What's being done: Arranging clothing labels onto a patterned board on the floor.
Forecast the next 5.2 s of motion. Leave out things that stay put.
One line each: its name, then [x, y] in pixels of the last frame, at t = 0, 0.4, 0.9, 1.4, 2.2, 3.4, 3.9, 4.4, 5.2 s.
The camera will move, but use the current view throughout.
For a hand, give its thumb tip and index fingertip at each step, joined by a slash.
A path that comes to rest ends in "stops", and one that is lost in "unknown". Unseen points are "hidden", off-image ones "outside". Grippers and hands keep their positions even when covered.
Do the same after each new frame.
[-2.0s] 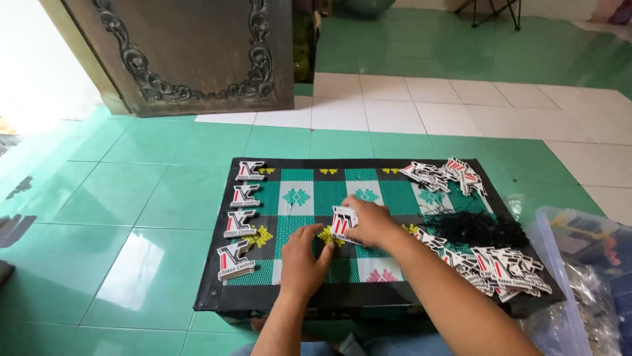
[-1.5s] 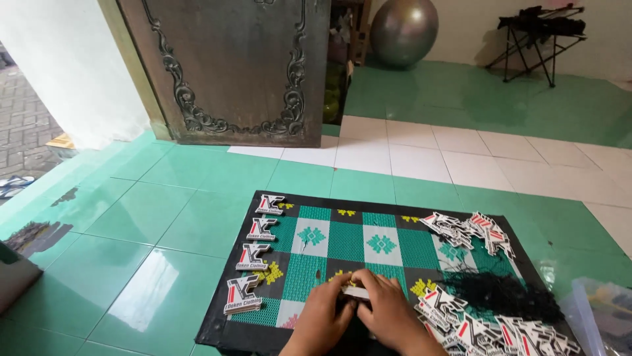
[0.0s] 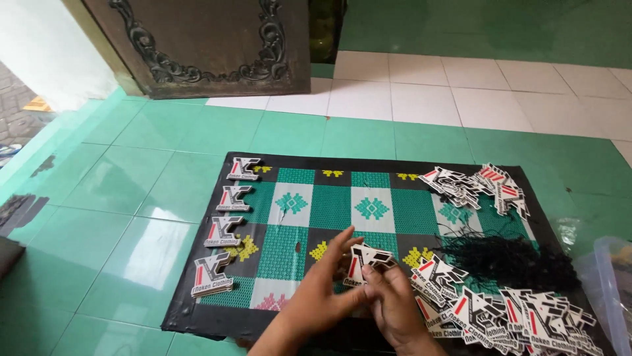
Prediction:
stack of clothing labels: [367, 264] [361, 267] [370, 265] [363, 267] [356, 269] [359, 269] [363, 269] [358, 271] [363, 269]
stack of clothing labels: hidden hidden [311, 260] [315, 276] stops
left hand: [372, 286]/[353, 226] [348, 269]/[338, 267] [302, 255]/[304, 266] [336, 271]/[327, 263] [242, 273]/[190, 253] [338, 280]/[332, 283] [292, 264]/[287, 262] [344, 285]/[331, 289] [293, 270]/[275, 267]
right hand: [365, 267]/[358, 252] [355, 266]/[351, 260] [368, 263]/[364, 261] [360, 266]/[357, 257] [351, 272]/[353, 263] [352, 269]/[353, 263] [357, 268]/[360, 261] [349, 275]/[346, 266] [358, 267]/[357, 261]

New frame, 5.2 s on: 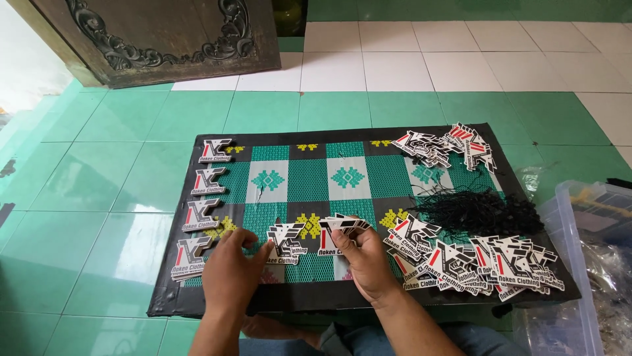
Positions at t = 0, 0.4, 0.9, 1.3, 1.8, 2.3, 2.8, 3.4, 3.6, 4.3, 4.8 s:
left hand: [273, 244]/[255, 243] [326, 256]/[312, 256] [302, 250]/[308, 246] [271, 243]/[256, 223] [316, 251]/[311, 258] [260, 237]/[266, 250] [264, 237]/[249, 230] [311, 249]/[310, 257] [309, 249]/[311, 249] [253, 231]/[256, 253] [296, 245]/[288, 236]
right hand: [335, 233]/[335, 228] [326, 241]/[328, 235] [329, 237]/[328, 235] [333, 235]/[330, 232] [324, 242]/[325, 235] [329, 239]/[332, 232] [329, 239]/[332, 234] [328, 238]/[330, 234] [328, 243]/[327, 234] [336, 235]/[333, 225] [332, 237]/[329, 232]

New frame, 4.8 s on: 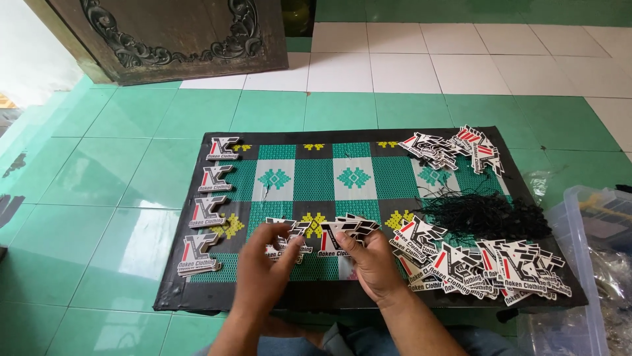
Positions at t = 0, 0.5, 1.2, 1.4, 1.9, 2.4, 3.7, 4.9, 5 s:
stack of clothing labels: [346, 234] [345, 236] [345, 234] [344, 235] [346, 235] [346, 235] [319, 257] [344, 236] [343, 236]
left hand: [302, 243]/[293, 233] [311, 243]/[318, 243] [247, 226]/[260, 232] [258, 225]/[254, 226] [311, 255]/[289, 219] [306, 263]/[286, 214] [291, 263]/[297, 221] [281, 272]/[292, 225] [280, 272]/[291, 225]
right hand: [338, 235]/[335, 231] [336, 235]/[331, 228] [339, 234]/[336, 223] [339, 234]/[336, 225] [337, 234]/[334, 226] [338, 235]/[334, 227] [311, 261]/[308, 233] [334, 235]/[330, 231] [335, 235]/[332, 231]

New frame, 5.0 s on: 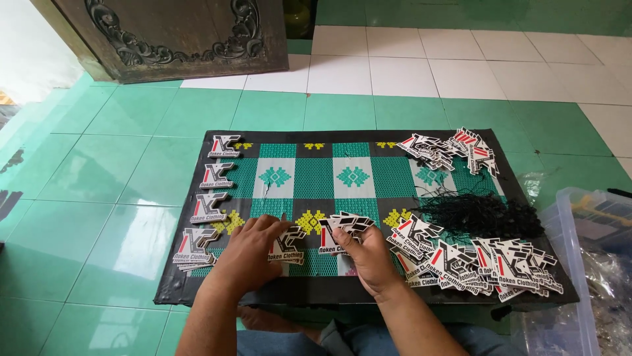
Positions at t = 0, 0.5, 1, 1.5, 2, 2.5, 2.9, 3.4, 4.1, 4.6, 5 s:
stack of clothing labels: [286, 244] [291, 237] [291, 237] [291, 237] [291, 237] [291, 237] [291, 237] [291, 237] [291, 237] [291, 237] [275, 259]
left hand: [280, 268]/[291, 222] [323, 247]/[305, 223] [325, 248]/[308, 258] [240, 222]/[241, 241] [284, 232]/[269, 233] [315, 242]/[311, 254] [266, 232]/[268, 247] [311, 245]/[295, 235] [275, 233]/[280, 239] [272, 237]/[262, 234] [290, 273]/[285, 220]
right hand: [335, 232]/[332, 228] [329, 233]/[329, 228] [331, 235]/[330, 227] [338, 229]/[334, 226] [336, 230]/[334, 226] [335, 232]/[333, 226] [341, 229]/[339, 225] [333, 234]/[336, 226] [345, 225]/[339, 226] [334, 237]/[335, 217] [337, 249]/[345, 225]

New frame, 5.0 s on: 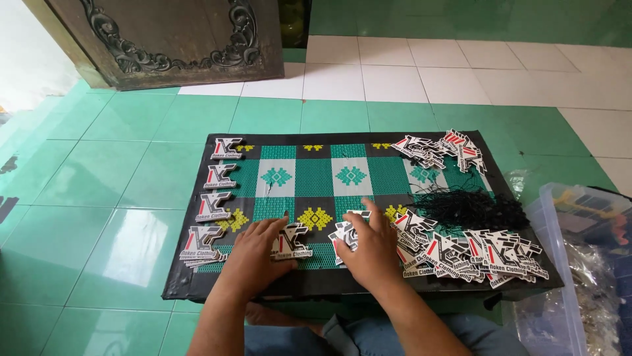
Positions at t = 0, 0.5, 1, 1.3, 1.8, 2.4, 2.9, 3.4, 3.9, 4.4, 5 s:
stack of clothing labels: [288, 242] [276, 256] [277, 251] [276, 244] [273, 234] [269, 232] [275, 232] [279, 230] [279, 179] [260, 141] [262, 143]
left hand: [294, 265]/[288, 215] [288, 268]/[281, 222] [291, 261]/[284, 212] [292, 264]/[284, 208] [285, 249]/[279, 209] [282, 254]/[260, 198] [281, 252]/[273, 205] [282, 253]/[274, 207] [275, 244]/[261, 202] [281, 237]/[273, 207] [289, 238]/[277, 210]
right hand: [338, 242]/[345, 220] [342, 240]/[359, 194] [287, 246]/[289, 208] [290, 245]/[292, 229] [292, 237]/[283, 217] [291, 231]/[282, 217] [293, 233]/[282, 220] [296, 231]/[284, 216] [285, 179]/[276, 162] [263, 138]/[262, 132] [267, 135]/[266, 132]

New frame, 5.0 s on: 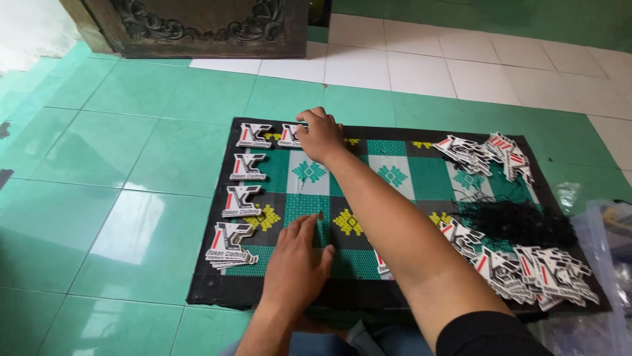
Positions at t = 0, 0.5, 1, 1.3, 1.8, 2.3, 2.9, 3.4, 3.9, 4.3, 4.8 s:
bunch of clothing labels: hidden [574, 294] [574, 294] [574, 294] [525, 287] [517, 284] [510, 280] [500, 275] [367, 262] [347, 247] [350, 248]
left hand: [330, 247]/[315, 215] [351, 256]/[344, 224] [372, 258]/[367, 231] [372, 257]/[369, 231] [372, 258]/[369, 233] [372, 259]/[369, 235] [372, 260]/[369, 236] [372, 261]/[368, 237] [365, 261]/[361, 229] [336, 239]/[335, 224] [339, 252]/[327, 226]
right hand: [300, 127]/[297, 123] [481, 240]/[470, 224] [565, 310]/[569, 264] [515, 319]/[520, 254] [507, 307]/[493, 253] [507, 302]/[491, 250] [502, 299]/[483, 246] [491, 290]/[474, 242] [361, 257]/[355, 231] [360, 241]/[353, 205] [341, 240]/[339, 224]

